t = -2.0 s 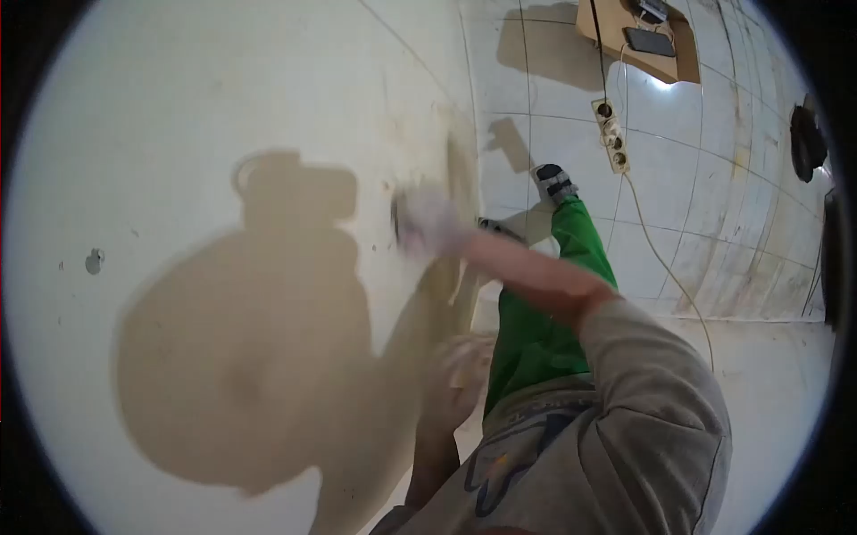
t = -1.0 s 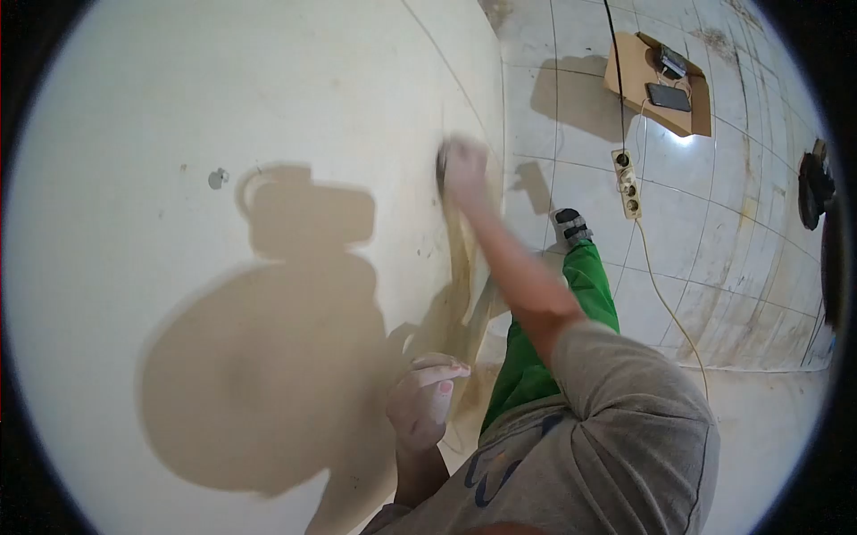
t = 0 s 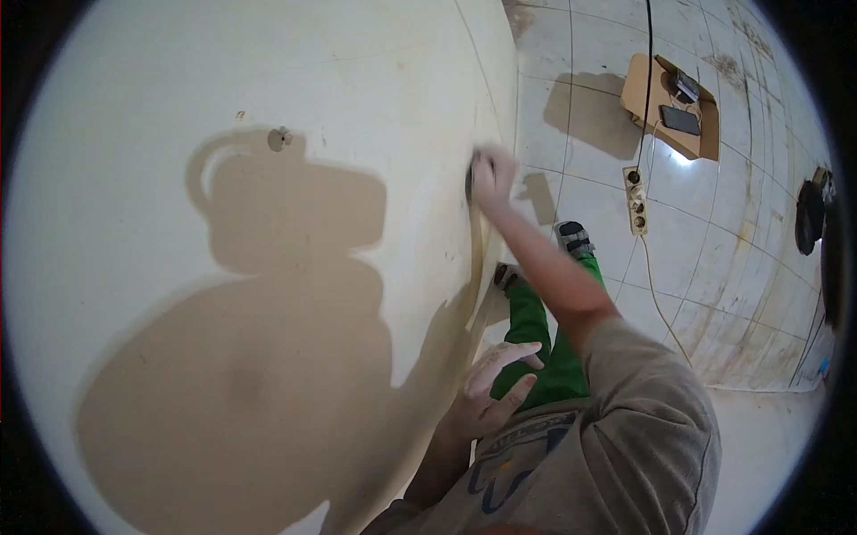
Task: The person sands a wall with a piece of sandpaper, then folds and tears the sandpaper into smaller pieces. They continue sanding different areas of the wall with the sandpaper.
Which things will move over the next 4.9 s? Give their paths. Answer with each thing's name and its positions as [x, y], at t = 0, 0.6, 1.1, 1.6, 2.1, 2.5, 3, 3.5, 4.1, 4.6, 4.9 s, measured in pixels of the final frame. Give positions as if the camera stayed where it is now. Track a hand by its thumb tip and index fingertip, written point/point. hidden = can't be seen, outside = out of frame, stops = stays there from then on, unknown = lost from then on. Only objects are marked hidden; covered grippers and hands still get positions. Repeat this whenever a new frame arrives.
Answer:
folded piece of sandpaper: [471, 181] [470, 204] [459, 265] [510, 80] [457, 294] [474, 154] [525, 62] [442, 275] [443, 302] [469, 343] [471, 129]
left hand: [531, 375]/[534, 343] [472, 365]/[440, 319] [457, 380]/[425, 310] [464, 387]/[466, 342] [475, 385]/[485, 352] [510, 381]/[517, 357] [489, 386]/[487, 372] [458, 429]/[474, 405] [470, 431]/[512, 386] [421, 419]/[472, 390] [415, 411]/[457, 390]
right hand: [481, 158]/[483, 167] [478, 184]/[477, 189] [455, 258]/[464, 270] [501, 78]/[505, 78] [469, 303]/[470, 302] [480, 160]/[478, 151] [514, 59]/[514, 50] [469, 296]/[461, 289] [457, 310]/[452, 300] [472, 332]/[464, 329] [469, 137]/[478, 138]

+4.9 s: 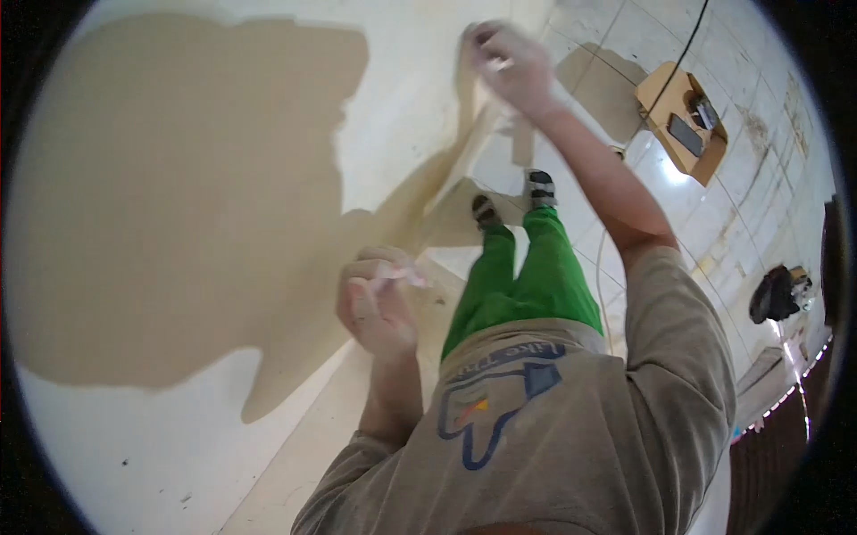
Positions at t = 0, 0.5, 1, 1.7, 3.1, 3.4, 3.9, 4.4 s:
folded piece of sandpaper: [479, 43] [413, 231] [556, 14] [576, 26] [442, 75] [411, 187] [423, 130] [412, 355]
left hand: [344, 280]/[390, 270] [350, 272]/[389, 268] [367, 295]/[384, 280] [341, 301]/[348, 291] [362, 315]/[363, 313] [340, 356]/[336, 346] [342, 382]/[332, 377] [420, 324]/[433, 309]
right hand: [475, 50]/[482, 52] [410, 234]/[413, 233] [552, 9]/[547, 16] [577, 24]/[573, 25] [460, 48]/[458, 51] [406, 189]/[406, 182] [414, 127]/[417, 117] [410, 370]/[425, 364]

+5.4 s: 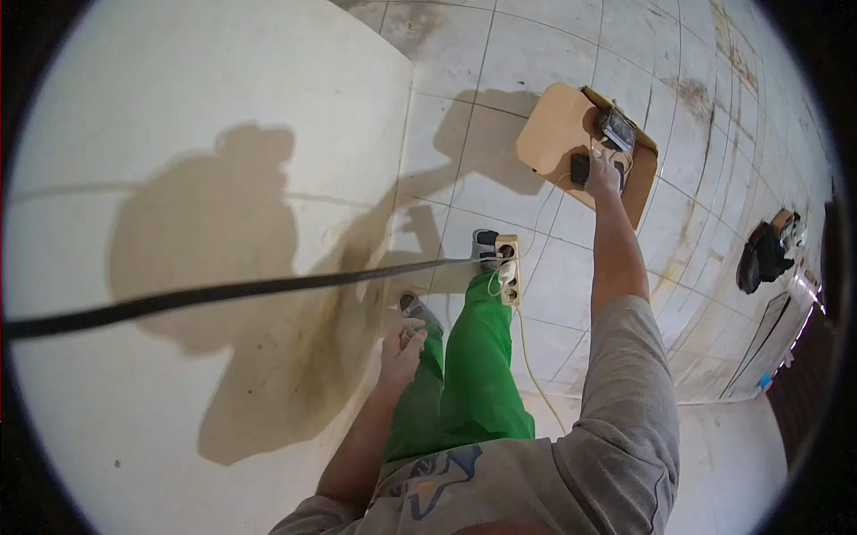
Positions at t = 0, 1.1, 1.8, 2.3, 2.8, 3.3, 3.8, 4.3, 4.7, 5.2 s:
folded piece of sandpaper: [408, 334] [397, 411] outside outside outside outside outside hidden hidden hidden
left hand: [424, 335]/[422, 326] [401, 413]/[401, 392] [286, 533]/[256, 515] outside outside outside [272, 528]/[271, 520] [269, 522]/[282, 511] outside/[258, 522] [267, 527]/[277, 527]
right hand: [592, 186]/[595, 155] [522, 298]/[533, 286] outside outside outside outside unknown

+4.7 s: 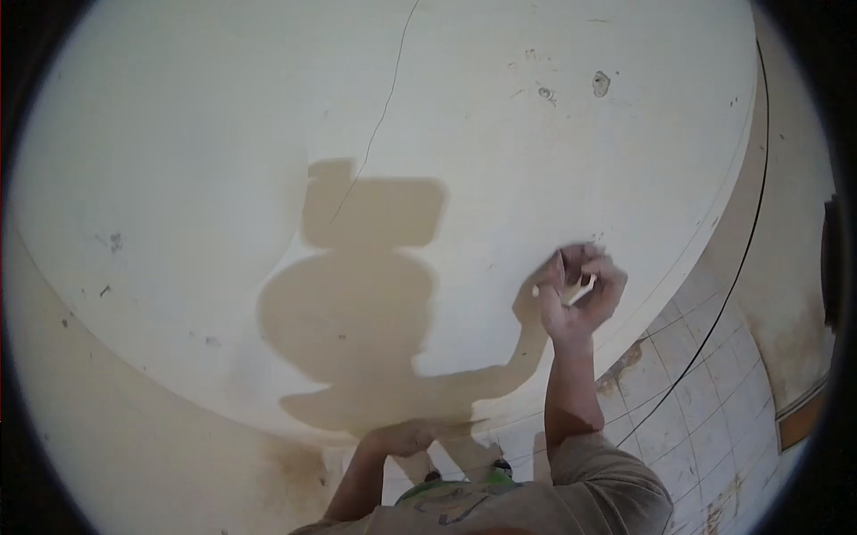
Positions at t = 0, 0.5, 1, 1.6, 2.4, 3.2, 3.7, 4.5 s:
folded piece of sandpaper: [569, 266] [539, 277] [457, 344] [435, 348] [548, 274] [568, 307] [606, 247] [464, 348]
left hand: [437, 434]/[440, 437] [388, 438]/[384, 444] [244, 468]/[244, 482] [286, 439]/[286, 426] [315, 414]/[326, 389] [456, 460]/[457, 468] [438, 431]/[444, 437] [407, 442]/[410, 433]
right hand: [556, 269]/[582, 273] [533, 264]/[541, 286] [458, 335]/[461, 347] [431, 341]/[438, 337] [545, 268]/[550, 272] [569, 306]/[568, 313] [609, 244]/[617, 259] [452, 347]/[469, 344]

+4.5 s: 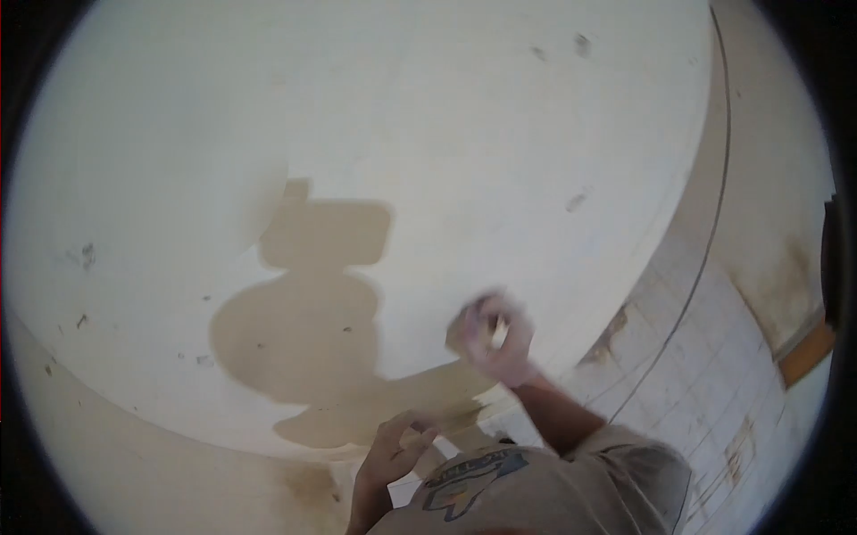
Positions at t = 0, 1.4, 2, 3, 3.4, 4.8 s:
folded piece of sandpaper: [479, 318] [559, 300] [512, 326] [521, 313] [538, 296] [467, 324]
left hand: [432, 433]/[433, 422] [419, 427]/[427, 427] [444, 427]/[451, 430] [458, 408]/[464, 402] [441, 411]/[448, 409] [410, 439]/[420, 437]
right hand: [466, 320]/[485, 312] [556, 295]/[561, 303] [515, 318]/[518, 330] [518, 312]/[527, 319] [522, 302]/[535, 302] [470, 319]/[472, 334]

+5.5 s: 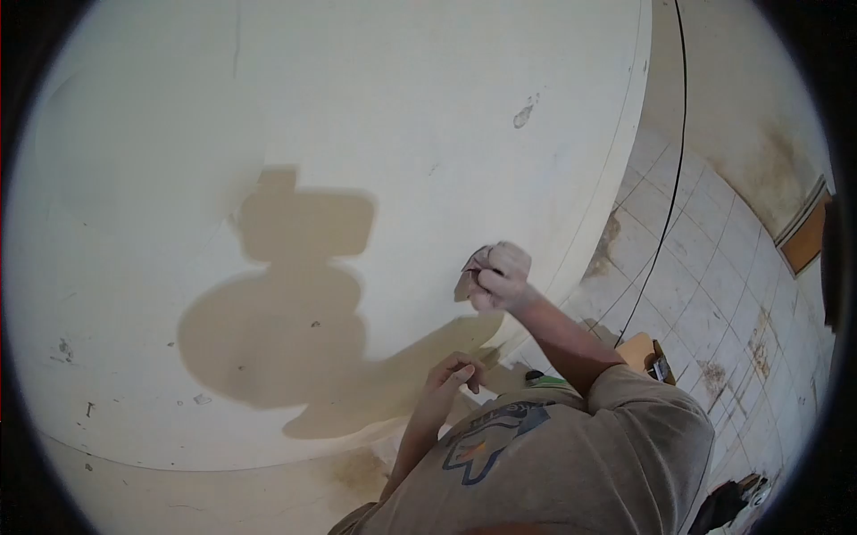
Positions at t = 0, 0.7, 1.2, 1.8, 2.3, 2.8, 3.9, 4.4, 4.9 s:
folded piece of sandpaper: [478, 263] [515, 237] [528, 226] [431, 223] [489, 205] [422, 300] [363, 366] [406, 189] [470, 344]
left hand: [470, 370]/[479, 370] [456, 357]/[467, 358] [394, 370]/[408, 366] [377, 415]/[391, 413] [378, 436]/[391, 436] [380, 445]/[391, 444] [407, 420]/[417, 421] [439, 404]/[449, 402] [461, 381]/[449, 361]
right hand: [487, 265]/[496, 274] [518, 231]/[522, 247] [527, 217]/[524, 227] [435, 211]/[442, 237] [482, 204]/[488, 231] [418, 299]/[420, 300] [378, 375]/[366, 370] [409, 202]/[418, 215] [464, 359]/[472, 354]

